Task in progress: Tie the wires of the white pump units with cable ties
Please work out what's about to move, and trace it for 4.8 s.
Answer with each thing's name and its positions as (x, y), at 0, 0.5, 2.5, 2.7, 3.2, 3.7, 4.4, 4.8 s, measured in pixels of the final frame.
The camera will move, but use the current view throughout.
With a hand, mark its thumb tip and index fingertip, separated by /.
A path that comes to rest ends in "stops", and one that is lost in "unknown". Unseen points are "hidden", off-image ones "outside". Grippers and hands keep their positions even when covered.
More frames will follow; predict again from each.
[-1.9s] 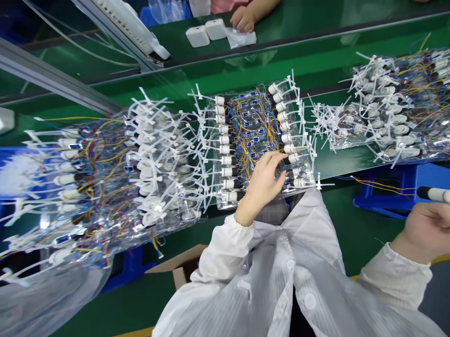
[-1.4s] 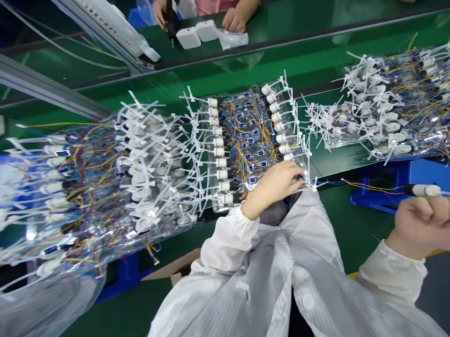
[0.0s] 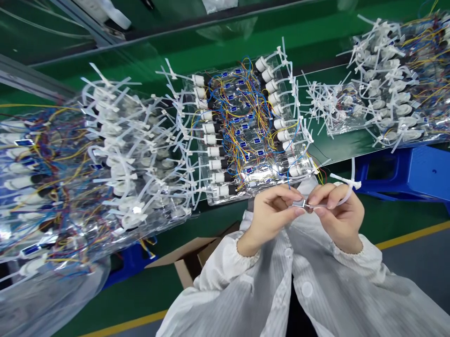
white pump unit with wires and tubing: hidden hidden (380, 199) (318, 200) (296, 159) stops
left hand: (308, 214)/(300, 201) (309, 210)/(300, 199) (293, 253)/(289, 248) (225, 285)/(231, 268) (259, 172)/(256, 177) (263, 172)/(262, 167) (288, 166)/(287, 162) (301, 186)/(300, 158)
right hand: (311, 209)/(327, 210) (309, 204)/(326, 204) outside/(440, 269) (366, 244)/(338, 220) (321, 171)/(304, 156) (307, 181)/(304, 176) (308, 181)/(301, 176) (327, 158)/(323, 152)

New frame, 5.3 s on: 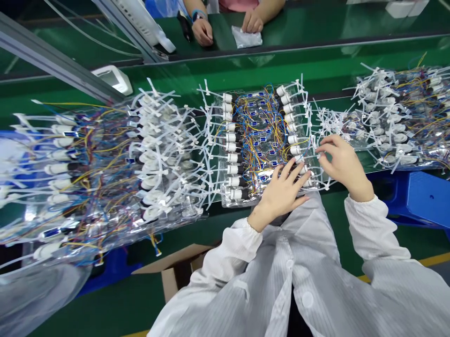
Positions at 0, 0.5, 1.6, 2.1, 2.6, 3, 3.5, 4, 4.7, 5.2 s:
white pump unit with wires and tubing: (298, 159) (298, 159) (298, 159) (298, 159) (298, 159) (298, 159) (299, 158) (366, 164) (388, 191) (393, 198)
left hand: (309, 198)/(310, 173) (306, 198)/(310, 173) (305, 196)/(310, 173) (306, 195)/(310, 172) (306, 194)/(310, 172) (306, 194)/(311, 173) (305, 194)/(310, 173) (307, 193)/(309, 175) (289, 164)/(289, 164) (312, 177)/(304, 181)
right hand: (321, 154)/(314, 154) (318, 147)/(315, 149) (288, 134)/(290, 136) (273, 127)/(277, 123) (279, 120)/(281, 116) (301, 126)/(296, 119) (315, 156)/(318, 154) (402, 164)/(437, 135) (420, 187)/(428, 177) outside

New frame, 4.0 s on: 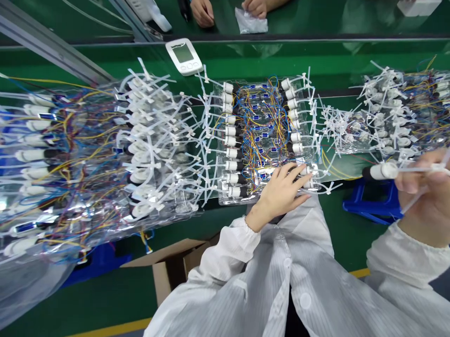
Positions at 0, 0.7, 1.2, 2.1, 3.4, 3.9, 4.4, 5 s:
white pump unit with wires and tubing: (381, 171) (393, 198) (401, 206) hidden hidden hidden (369, 207) (309, 163)
left hand: (308, 194)/(311, 175) (292, 163)/(291, 163) (319, 180)/(308, 183) (326, 216)/(319, 204) (322, 213)/(324, 206) (321, 213)/(322, 203) (315, 230)/(298, 235) (209, 162)/(222, 180)
right hand: (417, 172)/outside (426, 195)/(435, 185) outside (328, 209)/(337, 204) (321, 208)/(332, 213) (319, 207)/(329, 208) (356, 230)/(353, 223) (337, 145)/(330, 154)

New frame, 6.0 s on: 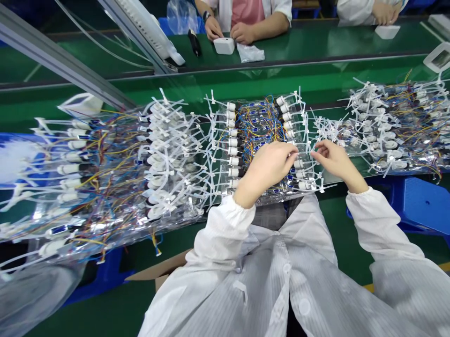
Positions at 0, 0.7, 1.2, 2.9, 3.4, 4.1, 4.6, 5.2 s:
white pump unit with wires and tubing: hidden hidden (293, 143) (422, 189) (414, 192) hidden hidden hidden
left hand: (296, 155)/(298, 156) (307, 152)/(308, 151) (302, 140)/(303, 140) (298, 165)/(305, 164) (305, 166)/(306, 164) (306, 221)/(299, 211) (309, 216)/(306, 206) (309, 213)/(308, 204)
right hand: (310, 155)/(314, 150) (313, 145)/(310, 145) (322, 135)/(325, 131) outside/(443, 200) (438, 202)/(428, 209) (315, 218)/(336, 220) (311, 209)/(324, 208) (315, 200)/(325, 203)

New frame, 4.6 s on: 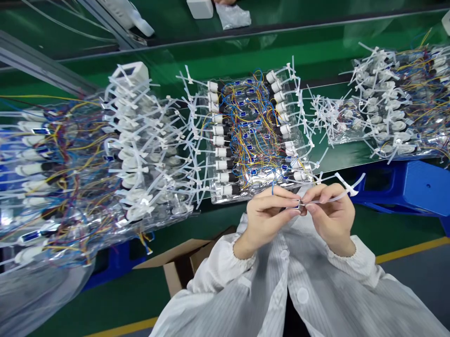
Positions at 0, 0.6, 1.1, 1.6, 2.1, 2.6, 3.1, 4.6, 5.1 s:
white pump unit with wires and tubing: hidden hidden hidden hidden hidden (348, 181) (292, 136) (290, 140) (290, 140)
left hand: (303, 214)/(299, 205) (303, 210)/(301, 202) (300, 205)/(300, 199) (299, 207)/(297, 192) (306, 213)/(308, 201) (282, 181)/(275, 185) (253, 125)/(243, 138) (268, 134)/(268, 133) (300, 129)/(298, 125)
right hand: (305, 206)/(320, 204) (309, 197)/(322, 198) (303, 195)/(319, 198) (299, 198)/(315, 206) (307, 203)/(320, 207) (380, 180)/(367, 176) (305, 134)/(303, 128) (304, 130)/(302, 126) (308, 121)/(303, 122)

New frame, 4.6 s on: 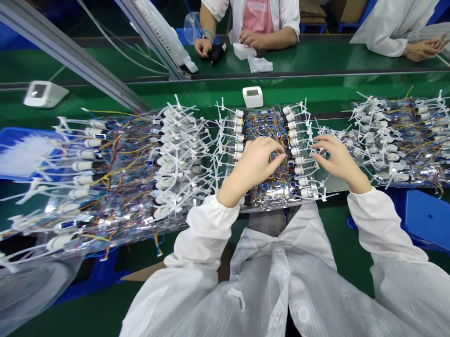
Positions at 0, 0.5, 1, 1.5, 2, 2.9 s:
white pump unit with wires and tubing: (295, 151) (298, 145) (301, 140) (314, 145) (398, 192) (400, 197)
left hand: (284, 155)/(284, 154) (307, 153)/(306, 149) (303, 137)/(303, 140) (311, 135)/(313, 133) (297, 161)/(300, 146) (302, 151)/(304, 154)
right hand: (313, 154)/(310, 151) (315, 147)/(311, 147) (310, 138)/(312, 136) (318, 147)/(321, 154) (440, 208)/(410, 212) (449, 224)/(429, 218)

